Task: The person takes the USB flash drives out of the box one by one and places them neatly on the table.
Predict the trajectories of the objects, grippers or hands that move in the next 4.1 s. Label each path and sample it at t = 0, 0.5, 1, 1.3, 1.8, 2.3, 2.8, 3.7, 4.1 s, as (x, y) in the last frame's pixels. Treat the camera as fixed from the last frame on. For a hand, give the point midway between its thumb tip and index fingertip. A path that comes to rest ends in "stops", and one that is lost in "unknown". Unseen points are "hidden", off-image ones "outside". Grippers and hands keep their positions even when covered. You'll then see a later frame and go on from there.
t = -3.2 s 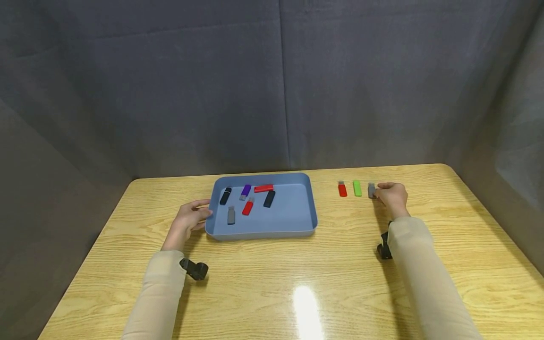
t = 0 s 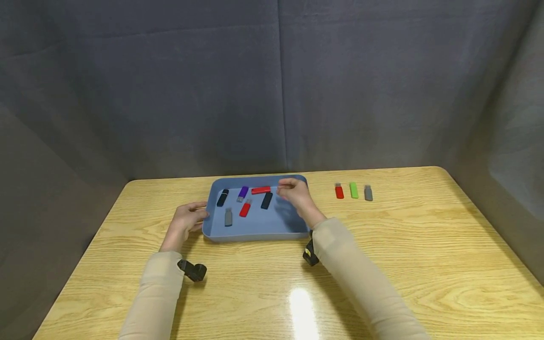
right hand: (279, 185) (277, 188) (275, 191) (273, 192) (272, 195) (267, 199) stops

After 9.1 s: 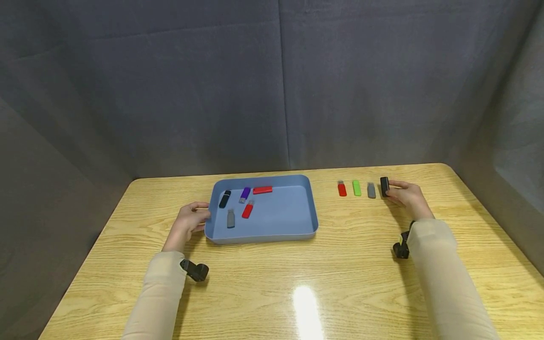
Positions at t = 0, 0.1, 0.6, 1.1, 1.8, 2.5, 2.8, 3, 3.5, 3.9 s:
right hand: (381, 186) (381, 186) (382, 188) (382, 188) (382, 191) (383, 191) (383, 191) (384, 191) (381, 179) (354, 170)

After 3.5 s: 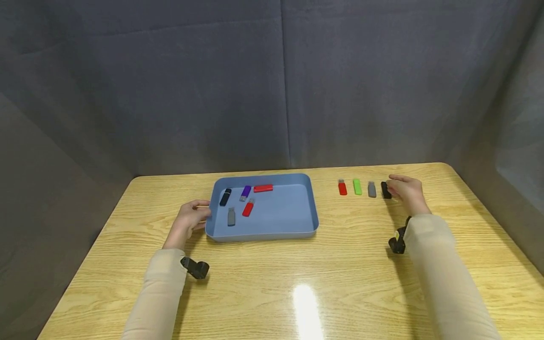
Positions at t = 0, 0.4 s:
right hand: (382, 178) (355, 169)

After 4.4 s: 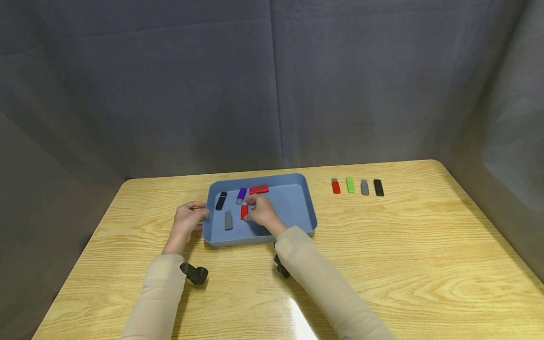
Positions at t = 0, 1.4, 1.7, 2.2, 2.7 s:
red USB flash drive with silver plug: (244, 211) (246, 210) (246, 211) (247, 211) (253, 203)
right hand: (248, 206) (248, 208) (248, 207) (248, 205) (255, 198)

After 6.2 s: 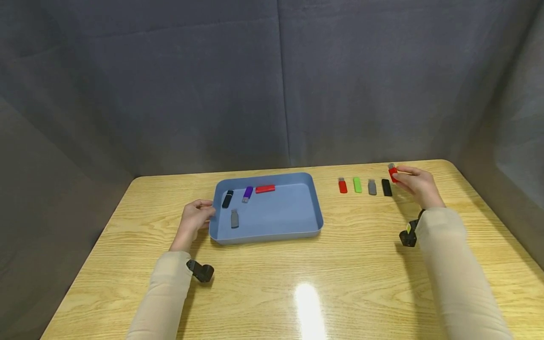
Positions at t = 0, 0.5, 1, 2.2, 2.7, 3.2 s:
red USB flash drive with silver plug: (394, 173) (399, 180) (401, 184) (402, 188) stops
right hand: (386, 171) (391, 178) (397, 184) (398, 190) (397, 190) (392, 173)

